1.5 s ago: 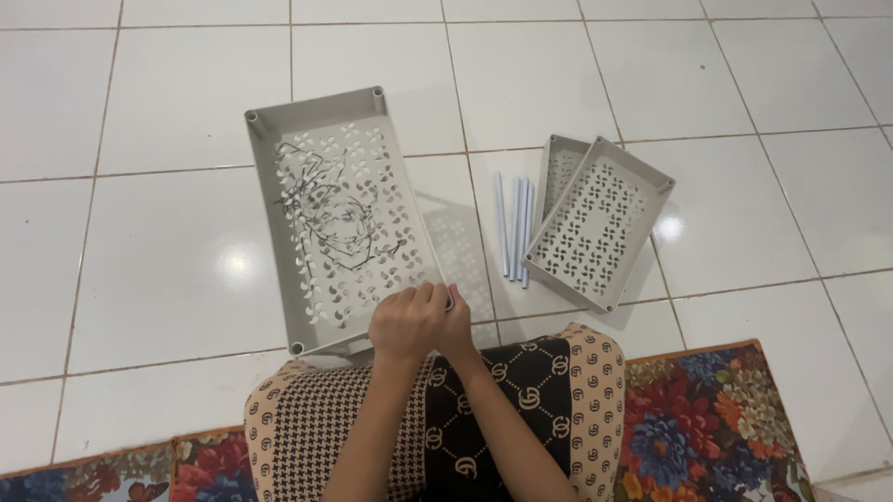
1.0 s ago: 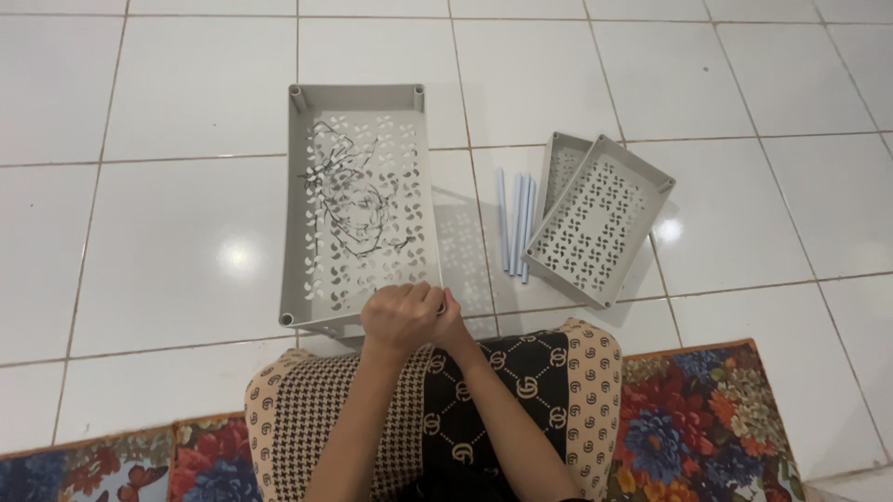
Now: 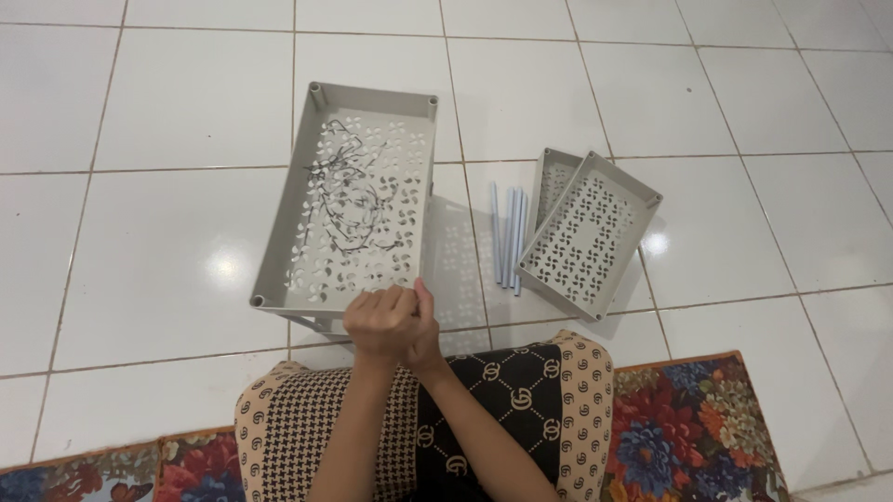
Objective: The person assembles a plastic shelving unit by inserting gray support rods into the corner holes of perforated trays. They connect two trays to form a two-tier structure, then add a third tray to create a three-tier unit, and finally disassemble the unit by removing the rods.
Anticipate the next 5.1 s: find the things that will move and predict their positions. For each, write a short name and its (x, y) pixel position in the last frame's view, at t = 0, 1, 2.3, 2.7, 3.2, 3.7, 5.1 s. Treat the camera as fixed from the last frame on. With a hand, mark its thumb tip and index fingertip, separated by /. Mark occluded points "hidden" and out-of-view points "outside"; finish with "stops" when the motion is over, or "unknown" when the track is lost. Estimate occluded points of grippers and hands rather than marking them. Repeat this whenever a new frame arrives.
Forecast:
gray perforated tray with black scribbles: (354, 206) (318, 237) (322, 272) (315, 259) (327, 235) (313, 221) (328, 220)
plain gray perforated tray: hidden (384, 283) hidden (336, 329) (335, 299) (327, 295) (371, 320)
left hand: (411, 281)/(404, 314) (359, 284)/(343, 287) (468, 285)/(450, 302) (457, 293)/(438, 311) (453, 307)/(429, 297) (416, 320)/(421, 309) (370, 334)/(315, 350)
right hand: (386, 323)/(420, 279) (459, 235)/(456, 219) (439, 298)/(460, 283) (423, 322)/(431, 301) (434, 327)/(438, 298) (411, 322)/(414, 306) (437, 292)/(430, 278)

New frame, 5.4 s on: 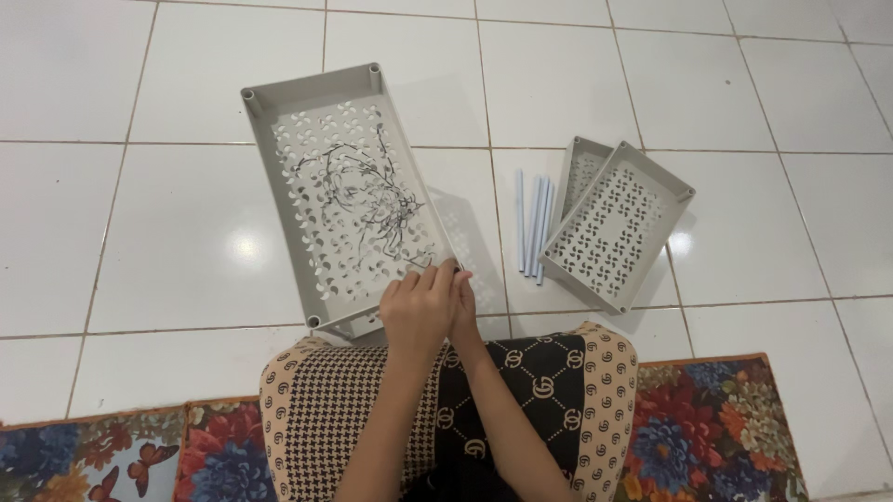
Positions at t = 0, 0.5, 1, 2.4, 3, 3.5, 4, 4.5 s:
gray perforated tray with black scribbles: (349, 202) (351, 200) (361, 198) (365, 209) (355, 210) (367, 218) (369, 211) (346, 215)
left hand: (466, 269)/(447, 262) (463, 271)/(441, 265) (333, 326)/(333, 301) (339, 335)/(363, 324) (460, 287)/(451, 284) (472, 288)/(456, 293) (480, 266)/(458, 288) (456, 266)/(448, 296)
right hand: (452, 278)/(435, 269) (443, 278)/(431, 281) (455, 292)/(482, 276) (434, 310)/(460, 282) (433, 312)/(429, 308) (451, 304)/(439, 309) (472, 278)/(443, 285) (445, 286)/(437, 284)

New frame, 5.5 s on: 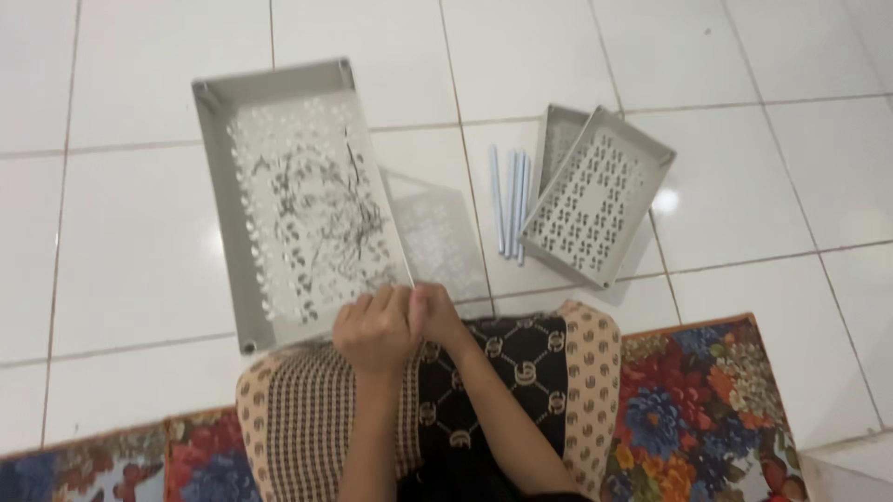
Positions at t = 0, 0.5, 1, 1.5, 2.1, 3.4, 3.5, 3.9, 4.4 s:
gray perforated tray with black scribbles: (304, 209) (313, 182) (317, 165) (330, 163) (345, 189) (302, 236) (311, 232) (320, 220) (325, 227)
blue-gray support rod: hidden (412, 282) (429, 273) (391, 278) (303, 318) (205, 312) (209, 274) (204, 223) hidden
left hand: (412, 282)/(402, 300) (410, 271)/(404, 273) (409, 256)/(401, 262) (405, 269)/(384, 276) (412, 260)/(391, 224) (432, 313)/(424, 319) (403, 315)/(402, 324) (436, 303)/(411, 295) (464, 277)/(445, 297)
right hand: (397, 305)/(402, 295) (419, 293)/(415, 279) (440, 274)/(433, 264) (404, 307)/(397, 287) (442, 234)/(442, 201) (466, 311)/(443, 291) (478, 300)/(447, 284) (472, 258)/(466, 240) (468, 266)/(462, 262)

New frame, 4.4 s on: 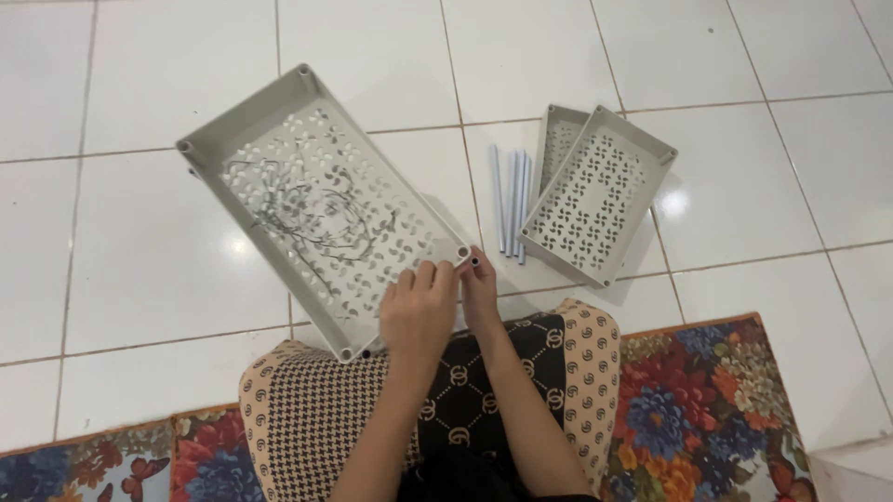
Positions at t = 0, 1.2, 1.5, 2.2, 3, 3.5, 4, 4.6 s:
gray perforated tray with black scribbles: (321, 216) (322, 187) (352, 193) (321, 226) (395, 233) (563, 171) (604, 157) (602, 177)
plain gray perforated tray: hidden (383, 265) (354, 293) stops
left hand: (457, 265)/(439, 285) (330, 289)/(339, 270) (286, 286)/(283, 271) (449, 275)/(446, 265) (544, 347)/(547, 334) (583, 320)/(594, 306) (552, 234)/(559, 229) (525, 241)/(536, 217)
right hand: (464, 259)/(457, 256) (424, 271)/(420, 253) (483, 235)/(501, 214) (459, 271)/(450, 260) (601, 258)/(550, 226) (665, 273)/(658, 234) (608, 246)/(636, 242) (596, 228)/(607, 216)

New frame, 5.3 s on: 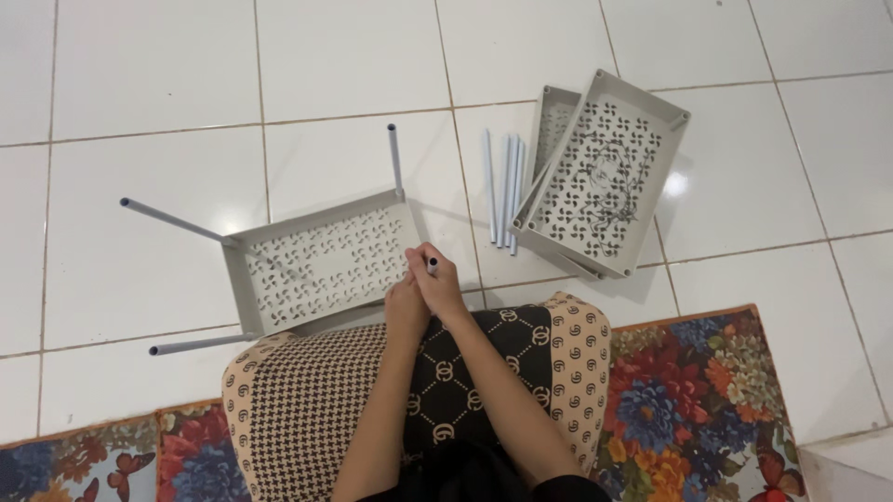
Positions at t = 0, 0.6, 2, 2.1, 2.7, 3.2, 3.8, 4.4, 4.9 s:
plain gray perforated tray: (328, 265) (337, 264) (317, 239) (317, 239) (327, 223) (341, 230) (352, 226) (362, 230) (361, 231)
blue-gray support rod: (428, 271) (447, 284) (484, 177) (499, 191) stops
blue-gray support rod: (395, 159) (395, 159) (395, 159) (395, 159) (421, 252) (420, 282) (431, 276) (453, 275) (450, 281)
left hand: (426, 288)/(423, 276) (426, 288)/(431, 287) (456, 200)/(439, 179) (432, 208)/(407, 183) (395, 286)/(388, 271) (412, 284)/(414, 274) (425, 290)/(422, 283) (433, 292)/(433, 285) (436, 294)/(432, 287)
right hand: (410, 254)/(412, 268) (435, 261)/(434, 284) (493, 223)/(481, 218) (487, 224)/(476, 218) (425, 264)/(441, 231) (417, 280)/(415, 278) (419, 268)/(424, 279) (435, 256)/(441, 286) (431, 264)/(438, 289)

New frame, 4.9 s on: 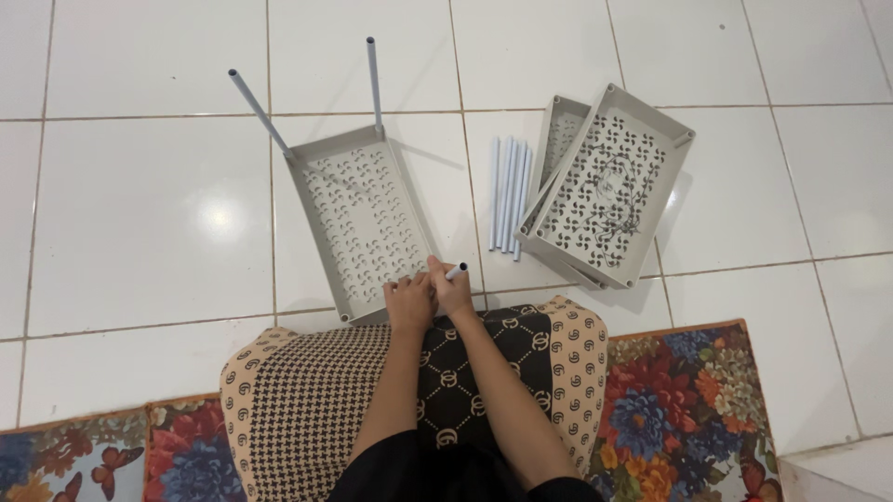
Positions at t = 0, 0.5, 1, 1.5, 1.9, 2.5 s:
plain gray perforated tray: (363, 223) (369, 221) (366, 193) (349, 199) (349, 199) (345, 205)
blue-gray support rod: (453, 273) (453, 276) (468, 225) (475, 193) (469, 177) (486, 185)
left hand: (435, 289)/(431, 281) (437, 291)/(432, 285) (430, 270)/(424, 247) (458, 222)/(453, 209) (456, 211)/(453, 200) (387, 262)/(383, 242)
right hand: (432, 258)/(437, 283) (430, 265)/(433, 288) (454, 246)/(459, 253) (477, 217)/(465, 213) (481, 217)/(461, 215) (455, 228)/(450, 231)

